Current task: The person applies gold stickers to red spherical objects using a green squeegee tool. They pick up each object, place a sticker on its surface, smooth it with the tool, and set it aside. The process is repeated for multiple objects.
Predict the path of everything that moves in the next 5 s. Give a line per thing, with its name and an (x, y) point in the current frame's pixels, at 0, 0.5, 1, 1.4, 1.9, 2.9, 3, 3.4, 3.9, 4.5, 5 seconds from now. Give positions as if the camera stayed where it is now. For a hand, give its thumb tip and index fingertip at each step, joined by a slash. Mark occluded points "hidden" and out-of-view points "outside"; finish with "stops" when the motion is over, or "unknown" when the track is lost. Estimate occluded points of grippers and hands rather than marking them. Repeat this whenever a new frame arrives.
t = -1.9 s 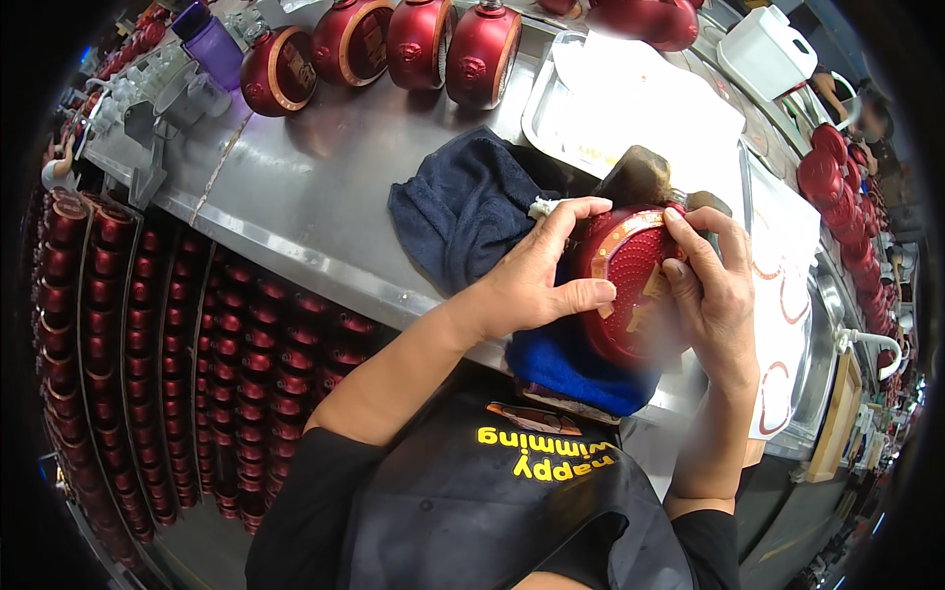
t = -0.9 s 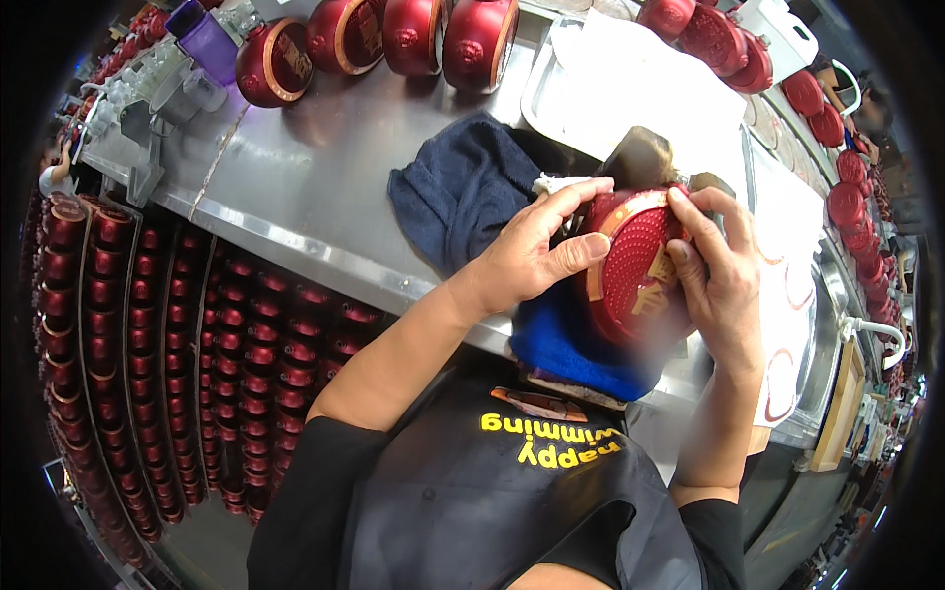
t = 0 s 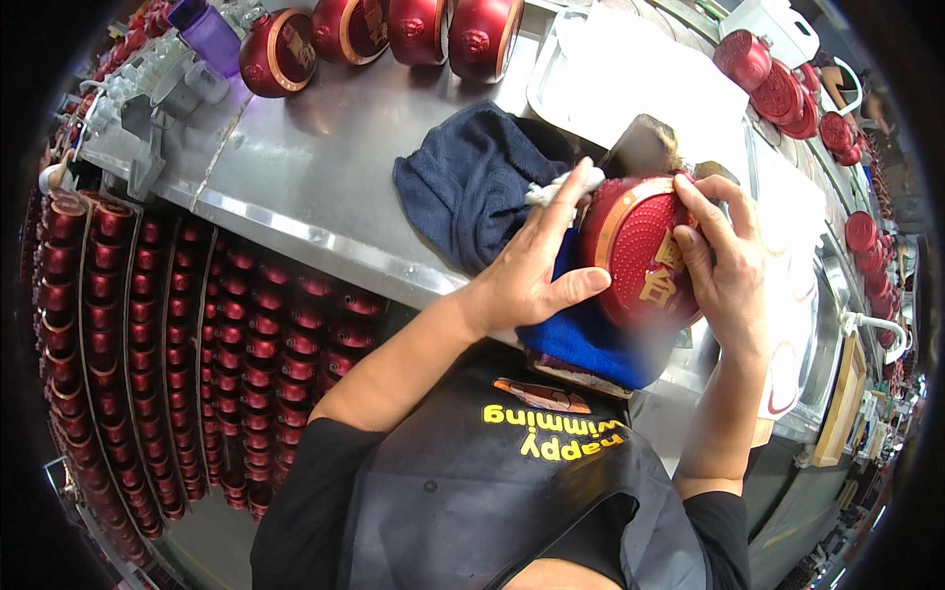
red round bottle with gold characters: (644, 254) (651, 253) (671, 256) (669, 264) (644, 261) (640, 263) (643, 261) (671, 269) (662, 269) stops
gold ring sticker: (626, 199) (643, 191) (715, 214) (710, 236) (702, 233) (701, 241) (703, 244) (714, 266) (708, 272) (701, 286) (694, 289)
left hand: (609, 289)/(581, 165) (587, 335)/(607, 251) (669, 274)/(673, 182) (695, 240)/(702, 202) (696, 207)/(679, 176) (702, 209)/(673, 175) (702, 206)/(678, 173) (691, 250)/(733, 230) (685, 258)/(715, 238) (683, 278)/(719, 245) (698, 305)/(722, 270)
right hand: (682, 228)/(682, 186) (700, 252)/(709, 201) (717, 296)/(734, 250) (723, 273)/(715, 273) (719, 269)/(709, 287) (706, 279)/(701, 295) (700, 286)/(698, 296) (702, 308)/(704, 305) (695, 316)/(693, 318) (677, 325)/(676, 325) (662, 332)/(661, 327)

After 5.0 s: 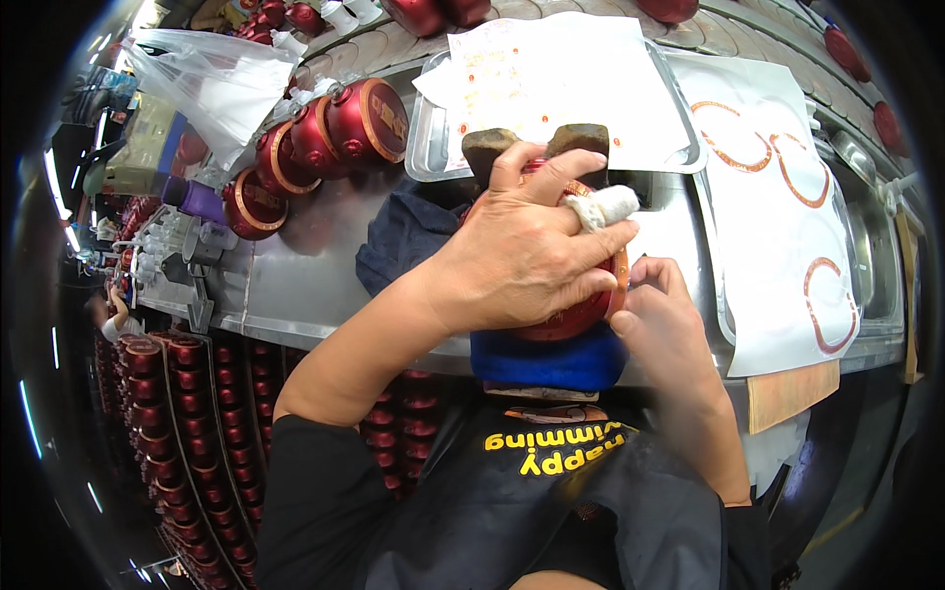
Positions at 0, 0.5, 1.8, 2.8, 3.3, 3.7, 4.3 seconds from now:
red round bottle with gold characters: (552, 265) (538, 247) (540, 249) (549, 248) stops
gold ring sticker: (620, 265) (576, 187) (571, 180) (555, 172) (546, 170) (558, 169) (555, 167)
left hand: (614, 284)/(634, 231) (599, 340)/(599, 308) (556, 348)/(547, 328) (505, 327)/(495, 324) (548, 328)/(459, 251) stops
right hand: (610, 323)/(613, 316) (667, 307)/(647, 256) (643, 323)/(611, 282) (614, 356)/(568, 316) (621, 356)/(584, 315) (622, 359)/(582, 316) (629, 344)/(605, 296)

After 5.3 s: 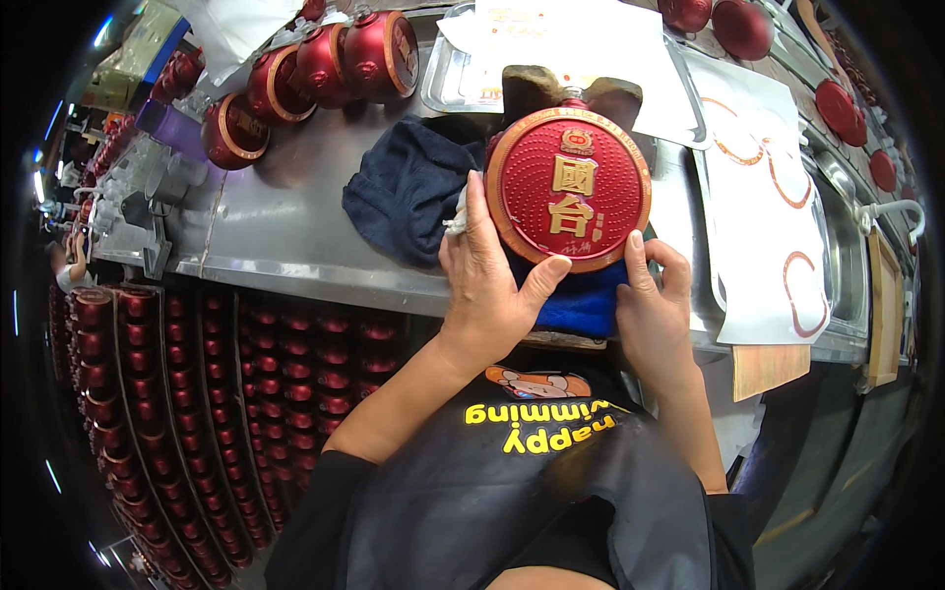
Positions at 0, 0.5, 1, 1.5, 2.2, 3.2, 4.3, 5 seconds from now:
green squeegee: hidden hidden hidden hidden hidden hidden (681, 236) (632, 247)
left hand: (568, 267)/(468, 176) (563, 268)/(464, 176) (559, 265)/(462, 174) (565, 265)/(474, 172) (554, 254)/(485, 166) (554, 252)/(488, 166) (567, 289)/(559, 175) (556, 276)/(472, 172)
right hand: (629, 293)/(628, 234) (638, 271)/(628, 214) (639, 279)/(629, 221) (638, 294)/(632, 235) (649, 292)/(642, 234) (651, 293)/(645, 236) (680, 240)/(688, 219) (625, 246)/(642, 216)

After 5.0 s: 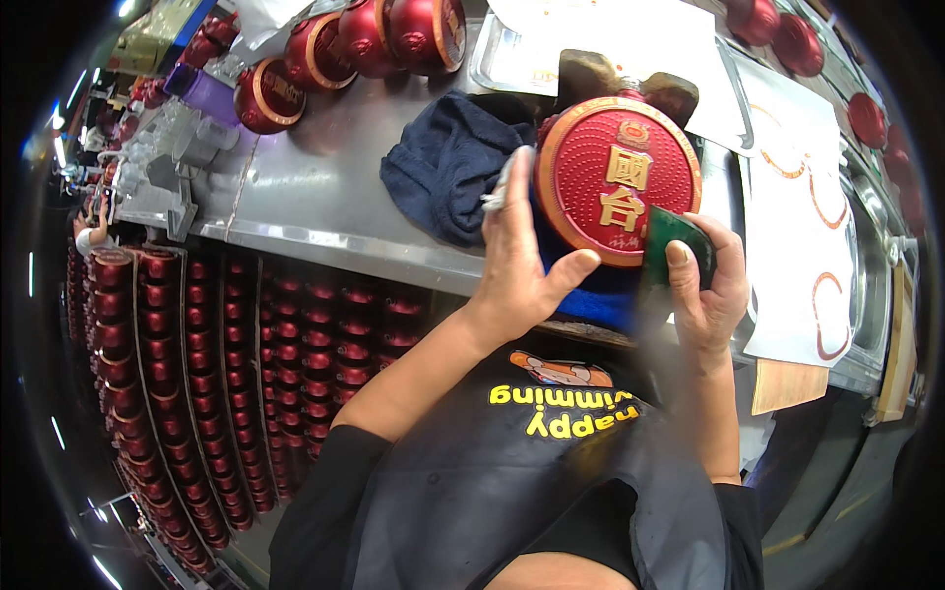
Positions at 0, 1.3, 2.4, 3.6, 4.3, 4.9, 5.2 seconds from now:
green squeegee: (676, 248) (690, 242) (730, 268) (708, 219) (693, 223) stops
dark navy cloth: (446, 165) (446, 165) (446, 165) (455, 166) (537, 139) (509, 145) (517, 139)
left hand: (600, 268)/(521, 154) (613, 324)/(586, 227) (625, 333)/(666, 283) (474, 153)/(472, 148) (603, 236)/(625, 199) (600, 177)/(634, 150) (611, 182)/(643, 157)
right hand: (669, 246)/(688, 217) (682, 245)/(699, 216) (725, 271)/(736, 249) (709, 221)/(711, 197) (691, 221)/(699, 197) (684, 220)/(692, 196) (683, 220)/(691, 196)

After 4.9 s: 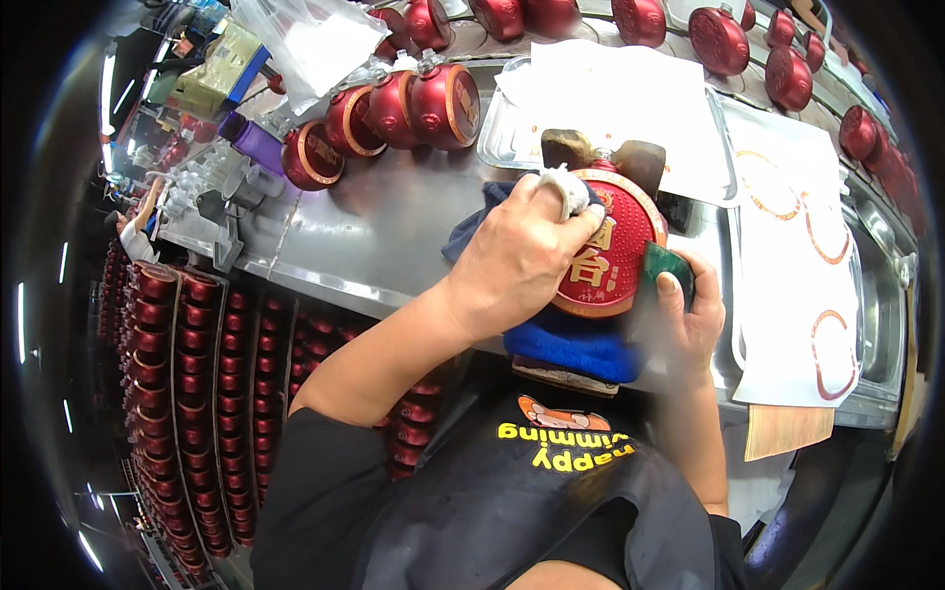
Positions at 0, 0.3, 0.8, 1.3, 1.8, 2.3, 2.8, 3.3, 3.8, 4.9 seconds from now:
red round bottle with gold characters: (600, 242) (600, 242) (600, 242) (600, 242) (600, 242) (600, 242) (600, 242) (600, 242) (604, 241) (604, 280)
green squeegee: (666, 274) (665, 277) (664, 277) (664, 283) (712, 299) (684, 315) (669, 290) (675, 300) (702, 308) (779, 313)
dark navy cloth: (499, 218) (505, 213) (523, 238) (539, 201) (560, 185) (556, 231) (518, 247) (538, 206) (475, 242) (475, 242)
left hand: (575, 242)/(603, 216) (583, 247)/(611, 222) (554, 304)/(583, 273) (586, 207)/(609, 181) (641, 268)/(664, 248) (579, 351)/(607, 326) (542, 322)/(550, 281) (543, 190)/(544, 164) (599, 210)/(558, 174) (614, 235)/(608, 202)
right hand: (660, 275)/(671, 251) (658, 275)/(669, 252) (660, 272)/(671, 247) (657, 283)/(669, 262) (709, 302)/(718, 287) (678, 315)/(696, 293) (659, 293)/(675, 272) (667, 303)/(681, 282) (709, 304)/(714, 284) (793, 302)/(791, 280)

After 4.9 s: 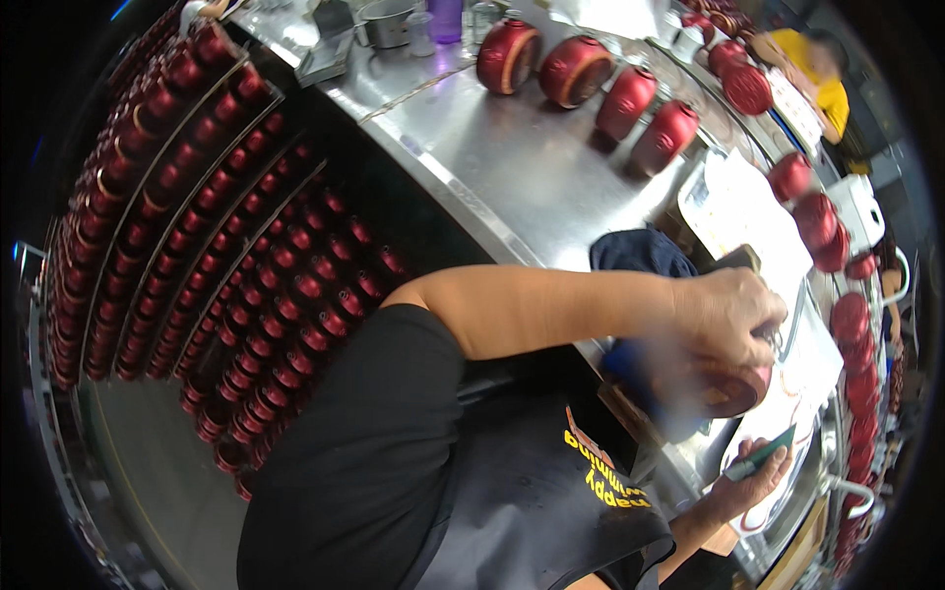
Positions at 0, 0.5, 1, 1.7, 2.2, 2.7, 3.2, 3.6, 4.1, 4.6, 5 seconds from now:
red round bottle with gold characters: (719, 369) (521, 111) (451, 40) (450, 33) stops
green squeegee: (765, 451) (797, 414) (813, 334) hidden hidden hidden hidden hidden hidden hidden hidden
plain red round bottle: (747, 88) (747, 88) (747, 88) (737, 85) (683, 78) (724, 111) (816, 162) (770, 352) (744, 316) (696, 330) (688, 340)
left hand: (761, 353)/(759, 327) (483, 62)/(488, 56) (456, 6)/(440, 7) (533, 152)/(539, 135) (551, 182)/(553, 173) (555, 179)/(556, 172) (568, 168)/(565, 167) (723, 422)/(779, 318) (729, 337)/(760, 296) (733, 307)/(723, 274) (726, 311)/(717, 279)
right hand: (779, 451)/(782, 437) (819, 406)/(815, 381) (829, 321)/(836, 294) (725, 59)/(725, 47) (693, 46)/(698, 30) (736, 80)/(745, 80) (847, 131)/(849, 136) (826, 339)/(829, 338) (764, 353)/(776, 329) (720, 386)/(751, 360) (786, 294)/(783, 275)

